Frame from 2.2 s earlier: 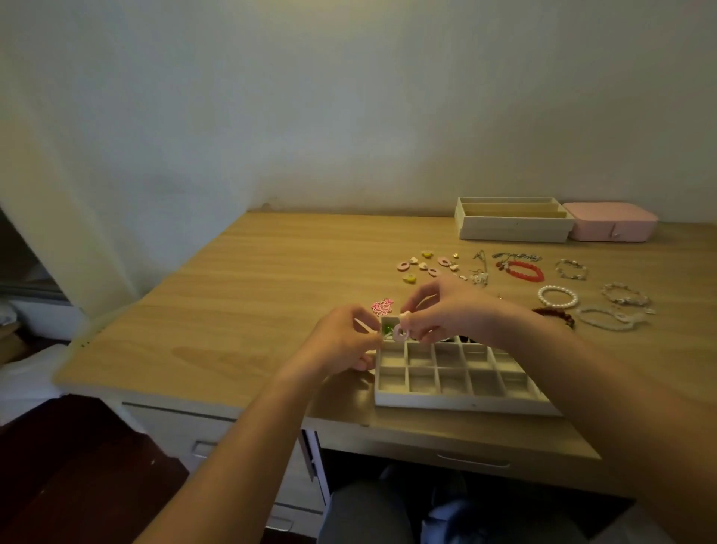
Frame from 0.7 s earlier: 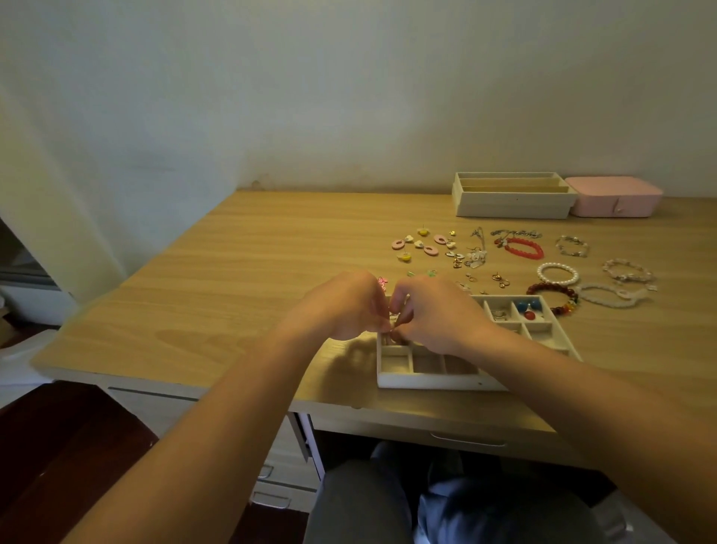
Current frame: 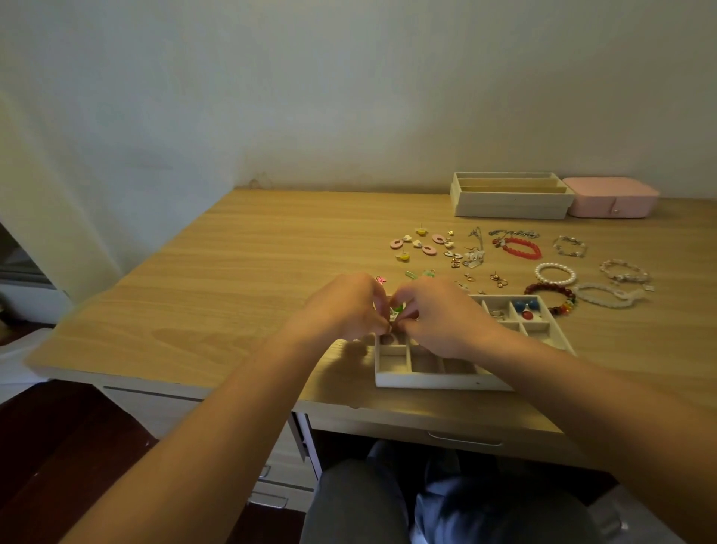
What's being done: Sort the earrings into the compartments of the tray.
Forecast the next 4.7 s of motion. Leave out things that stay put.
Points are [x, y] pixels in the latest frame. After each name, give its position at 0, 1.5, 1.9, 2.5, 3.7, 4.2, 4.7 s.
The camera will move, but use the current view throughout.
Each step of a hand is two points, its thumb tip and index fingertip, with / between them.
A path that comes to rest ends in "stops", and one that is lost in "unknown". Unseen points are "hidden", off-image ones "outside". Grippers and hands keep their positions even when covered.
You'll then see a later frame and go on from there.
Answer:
pink hoop earring with cream heart: [426, 248] [426, 248] [408, 236] [419, 231] [409, 263] [400, 291] [405, 315]
left hand: [382, 327]/[385, 326] [388, 240]/[394, 237] [384, 226]/[388, 221] [391, 232]/[395, 226] [406, 262]/[413, 266] [400, 297]/[396, 293] [389, 311]/[393, 312]
right hand: [401, 320]/[389, 316] [441, 241]/[423, 235] [408, 243]/[407, 234] [425, 219]/[417, 219] [410, 262]/[408, 255] [407, 289]/[396, 278] [402, 318]/[405, 306]

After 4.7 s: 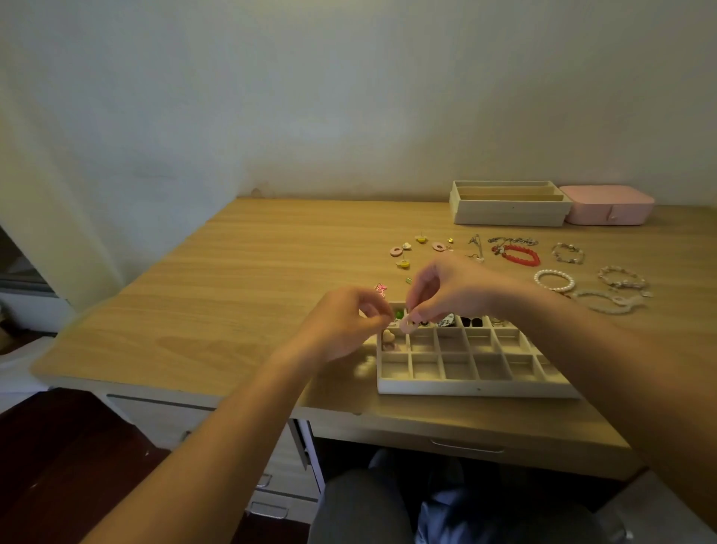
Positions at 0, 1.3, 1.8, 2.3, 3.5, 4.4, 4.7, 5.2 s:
pink hoop earring with cream heart: [407, 323] [394, 339] [394, 340] [395, 339] [421, 337] stops
pink hoop earring with cream heart: [399, 250] [399, 250] [399, 250] [399, 250] [399, 250] [405, 247] [406, 249] [428, 227]
left hand: [391, 318]/[394, 319] [385, 335]/[383, 332] [389, 332]/[384, 331] [391, 333]/[389, 329] [402, 320]/[403, 318] [401, 243]/[396, 237] [400, 251]/[403, 248] [427, 226]/[426, 227]
right hand: [403, 325]/[406, 314] [392, 344]/[393, 327] [385, 348]/[395, 321] [398, 330]/[392, 321] [415, 310]/[404, 316] [444, 238]/[435, 242] [436, 228]/[428, 231] [428, 233]/[423, 219]

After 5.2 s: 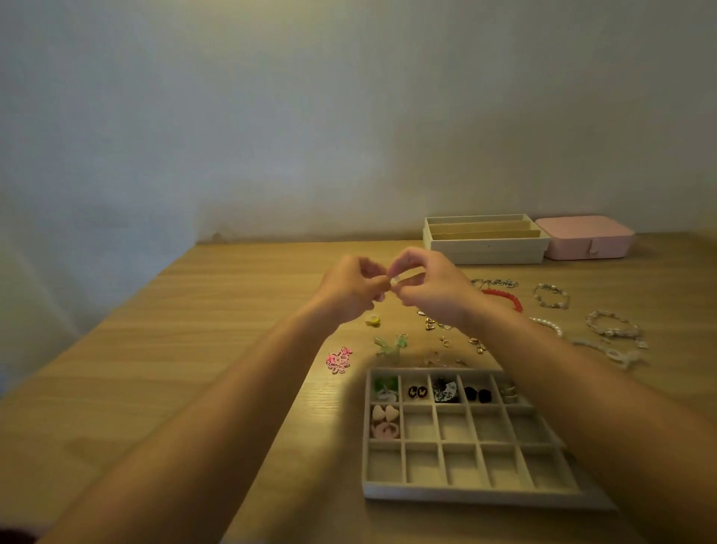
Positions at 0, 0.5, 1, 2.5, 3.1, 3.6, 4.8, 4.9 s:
pink hoop earring with cream heart: [392, 282] [397, 325] [411, 355] [412, 423] [413, 426] stops
left hand: [391, 280]/[390, 282] [401, 314]/[408, 310] [407, 361]/[410, 345] [411, 423]/[399, 419] [417, 427]/[395, 418] [414, 426]/[396, 418] [400, 362]/[385, 361] [394, 345]/[382, 345]
right hand: [392, 289]/[385, 275] [406, 306]/[403, 303] [418, 337]/[411, 343] [409, 419]/[406, 415] [410, 415]/[413, 415] [414, 410]/[415, 409] [422, 340]/[424, 352] [432, 320]/[427, 333]

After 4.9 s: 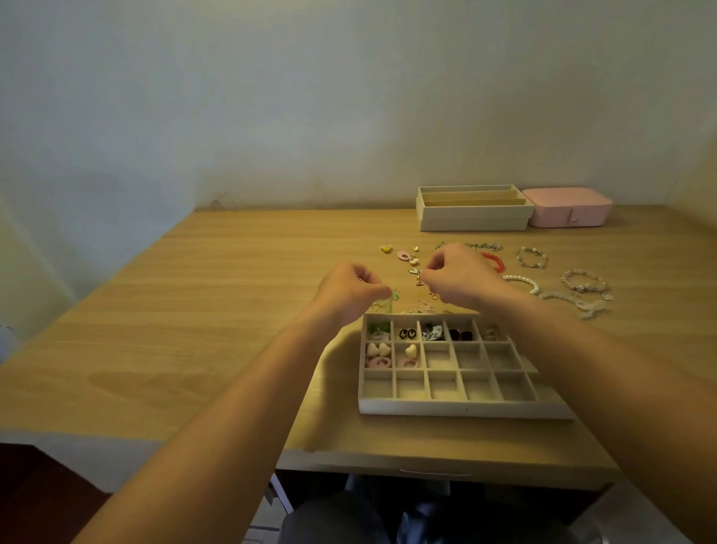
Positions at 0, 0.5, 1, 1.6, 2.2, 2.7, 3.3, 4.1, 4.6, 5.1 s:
pink hoop earring with cream heart: [407, 258] [407, 255] [407, 259] [420, 232] [422, 279] [419, 282] [410, 303] [403, 314] [400, 323] [407, 339]
left hand: [390, 293]/[380, 291] [388, 242]/[392, 239] [392, 238]/[395, 236] [419, 234]/[422, 229] [411, 274]/[420, 278] [421, 288]/[420, 277] [421, 298]/[412, 289] [399, 305]/[403, 309] [398, 306]/[393, 307] [407, 325]/[394, 323]
right hand: [425, 272]/[419, 282] [410, 262]/[404, 252] [412, 250]/[406, 248] [422, 223]/[412, 219] [424, 265]/[420, 252] [414, 280]/[413, 264] [408, 283]/[412, 280] [403, 318]/[399, 300] [401, 328]/[400, 315] [405, 345]/[401, 331]

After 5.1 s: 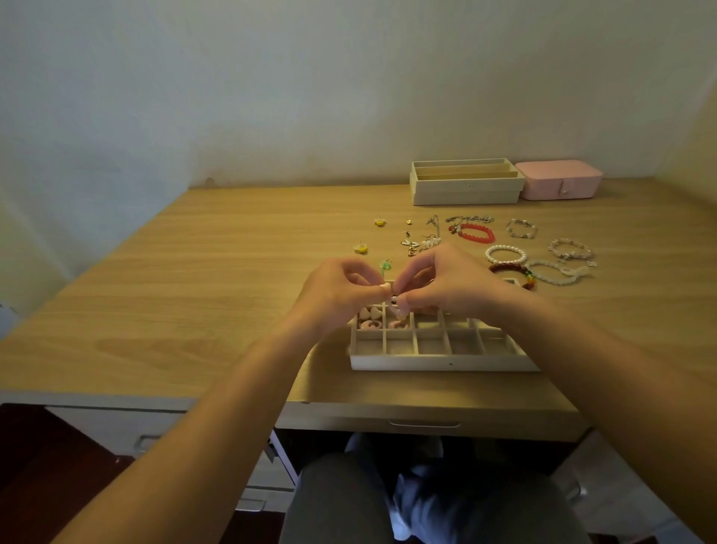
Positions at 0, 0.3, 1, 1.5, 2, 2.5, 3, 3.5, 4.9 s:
pink hoop earring with cream heart: [395, 302] [395, 311] [397, 317] stops
small white heart earring with gold top: hidden hidden [413, 244] [413, 244] [413, 244] [413, 244] [413, 244] [414, 243] [427, 217]
left hand: [396, 289]/[383, 288] [398, 304]/[385, 301] [396, 313]/[387, 308] [398, 314]/[387, 301] [384, 302]/[392, 303] [378, 298]/[396, 305] [353, 251]/[366, 248] [374, 215]/[389, 212] [428, 223]/[428, 214]
right hand: [394, 307]/[391, 295] [393, 316]/[391, 305] [400, 309]/[389, 306] [397, 316]/[390, 309] [405, 299]/[393, 306] [412, 289]/[398, 295] [427, 234]/[414, 235] [416, 233]/[411, 236] [435, 217]/[426, 215]

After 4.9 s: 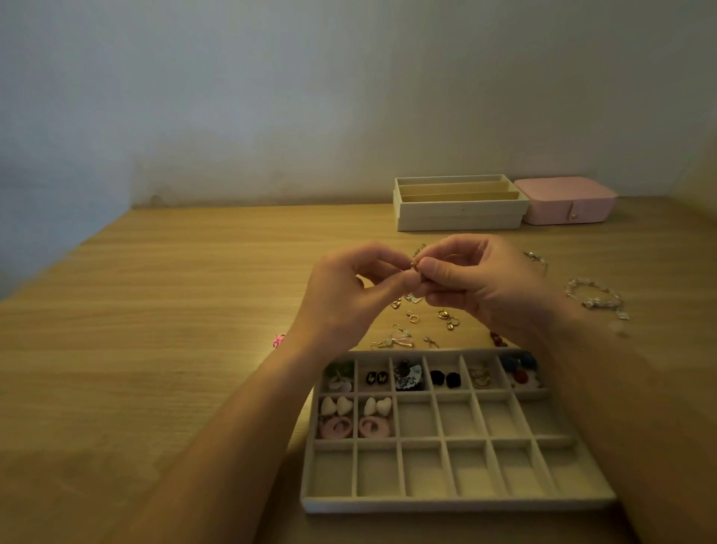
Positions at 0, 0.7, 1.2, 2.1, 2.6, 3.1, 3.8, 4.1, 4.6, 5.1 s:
small white heart earring with gold top: [414, 265] [418, 354] [418, 414] [406, 412] stops
small white heart earring with gold top: [388, 284] [388, 284] [388, 284] [388, 284] [388, 284] [388, 284] [388, 284] [392, 273] [399, 265] [403, 325]
left hand: [417, 277]/[416, 264] [415, 341]/[422, 340] [414, 336]/[407, 334] [390, 402]/[418, 399] [404, 415]/[425, 398] [386, 395]/[409, 391] [373, 270]/[382, 271] [395, 276]/[390, 270] [396, 258]/[410, 253] [397, 326]/[395, 314]
right hand: [425, 271]/[413, 264] [423, 351]/[415, 349] [417, 411]/[409, 397] [428, 395]/[399, 403] [435, 406]/[393, 400] [433, 407]/[395, 405] [417, 265]/[406, 267] [411, 260]/[402, 258] [405, 260]/[402, 250] [404, 326]/[398, 313]

